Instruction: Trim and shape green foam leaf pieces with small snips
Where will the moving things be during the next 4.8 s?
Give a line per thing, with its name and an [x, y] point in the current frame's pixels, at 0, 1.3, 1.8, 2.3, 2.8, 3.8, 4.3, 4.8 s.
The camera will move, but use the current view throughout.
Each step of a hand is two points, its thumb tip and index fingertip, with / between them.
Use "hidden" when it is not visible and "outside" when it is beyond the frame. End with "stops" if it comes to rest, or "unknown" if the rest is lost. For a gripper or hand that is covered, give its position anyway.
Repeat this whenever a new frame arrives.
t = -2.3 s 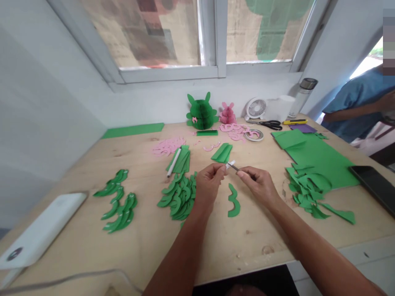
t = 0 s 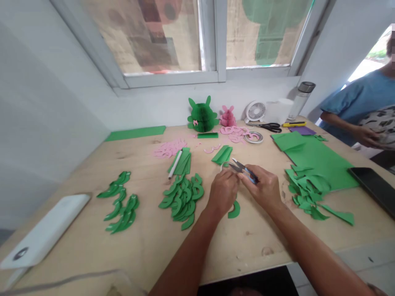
small blue-handled snips: [244, 170] [240, 175] [236, 179] [237, 180] [236, 180] [248, 172] [240, 170] [240, 170]
thin tape roll: [228, 166] [240, 167] stops
left hand: [238, 180]/[243, 180] [220, 169]/[221, 164] [222, 173]/[224, 171] [221, 173]/[221, 173] [221, 174]/[224, 175] [225, 174]/[225, 176] [228, 175]/[228, 178] [232, 180]/[232, 182]
right hand: [241, 175]/[242, 170] [238, 179]/[240, 172] [234, 183]/[236, 177] [233, 184]/[236, 178] [232, 185]/[235, 178] [247, 174]/[250, 173] [243, 174]/[241, 175] [236, 180]/[234, 181]

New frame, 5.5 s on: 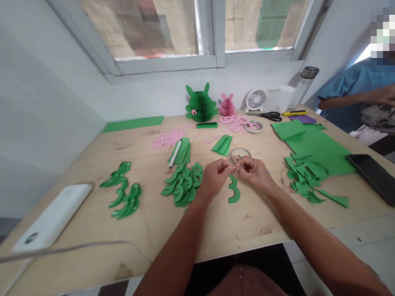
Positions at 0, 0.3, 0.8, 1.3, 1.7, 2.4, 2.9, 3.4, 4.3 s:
green scalloped leaf piece: [235, 189] [235, 189] [235, 192] [235, 196] [234, 187] [232, 169] [230, 166] [231, 167] [229, 171]
left hand: [234, 169]/[234, 171] [234, 168]/[235, 170] [237, 181]/[234, 172] [235, 183]/[235, 175] [229, 179]/[233, 173] [227, 171]/[230, 162] [227, 169]/[230, 158] [231, 169]/[232, 160] [232, 167]/[232, 162]

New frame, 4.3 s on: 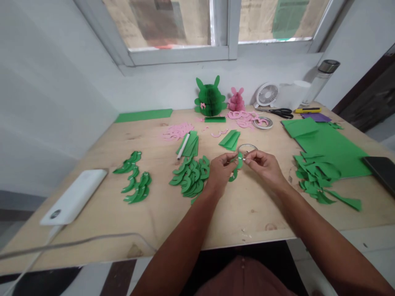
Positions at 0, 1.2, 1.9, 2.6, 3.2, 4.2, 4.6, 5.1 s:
green scalloped leaf piece: [238, 165] [234, 165] [238, 164] [243, 165] [240, 166] [242, 166] [246, 165] [245, 164]
left hand: [241, 161]/[240, 157] [239, 159]/[241, 155] [244, 167]/[247, 156] [243, 166]/[243, 167] [242, 165]/[241, 167] [243, 166]/[243, 166] [243, 171]/[245, 157] [246, 169]/[244, 163]

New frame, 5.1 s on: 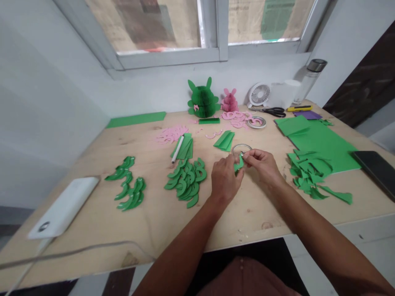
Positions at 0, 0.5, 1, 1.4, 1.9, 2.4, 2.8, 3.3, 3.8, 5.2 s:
green scalloped leaf piece: [239, 164] [239, 163] [239, 160] [237, 163] [238, 165] [234, 170] [232, 173] stops
right hand: [242, 156]/[245, 159] [243, 155]/[245, 158] [244, 155]/[245, 158] [244, 154]/[246, 158] [243, 155]/[245, 158] [239, 160]/[241, 163] [238, 163]/[240, 165] [238, 166]/[240, 167] stops

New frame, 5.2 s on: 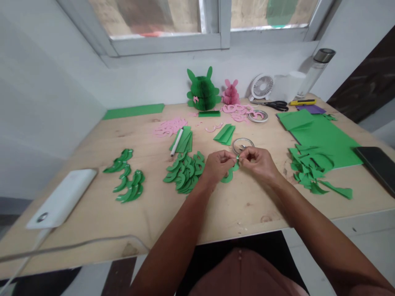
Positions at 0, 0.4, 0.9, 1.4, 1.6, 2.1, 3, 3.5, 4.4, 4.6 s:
green scalloped leaf piece: [232, 170] [232, 171] [232, 171] [233, 171] [233, 171] [232, 172] [232, 170] [237, 165] [230, 160] [230, 160]
left hand: [238, 161]/[235, 161] [238, 161]/[236, 162] [240, 160]/[236, 162] [238, 161]/[236, 162] [237, 161]/[235, 162] [235, 162]/[235, 162] [237, 160]/[235, 161] [240, 162]/[239, 164] [230, 157]/[230, 158] [230, 157]/[230, 159]
right hand: [241, 161]/[241, 162] [242, 161]/[242, 162] [242, 161]/[242, 163] [241, 162]/[242, 163] [241, 162]/[241, 163] [242, 160]/[239, 163] [243, 155]/[241, 159] [243, 153]/[244, 157] [252, 150]/[250, 149] [250, 149]/[247, 149]

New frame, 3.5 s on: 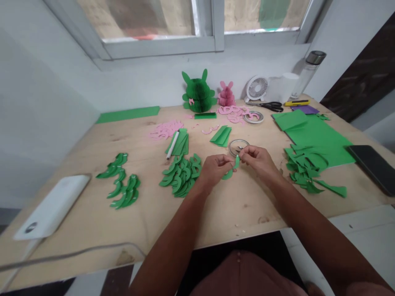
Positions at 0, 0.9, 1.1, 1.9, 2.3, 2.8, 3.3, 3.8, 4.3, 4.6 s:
green scalloped leaf piece: [233, 167] [226, 162] stops
left hand: [236, 164]/[236, 165] [226, 158]/[226, 160] [226, 159]/[226, 161] [226, 159]/[226, 160] [226, 159]/[226, 160] [226, 159]/[227, 161] [226, 159]/[226, 160] [222, 156]/[224, 156] [223, 156]/[226, 156] [224, 156]/[227, 154]
right hand: [239, 154]/[240, 159] [249, 151]/[246, 150] [246, 150]/[243, 150] [243, 149]/[242, 150] [244, 149]/[242, 150] [243, 149]/[241, 149] [243, 148]/[242, 150] [235, 147]/[238, 150] [226, 158]/[228, 159] [226, 158]/[228, 160]

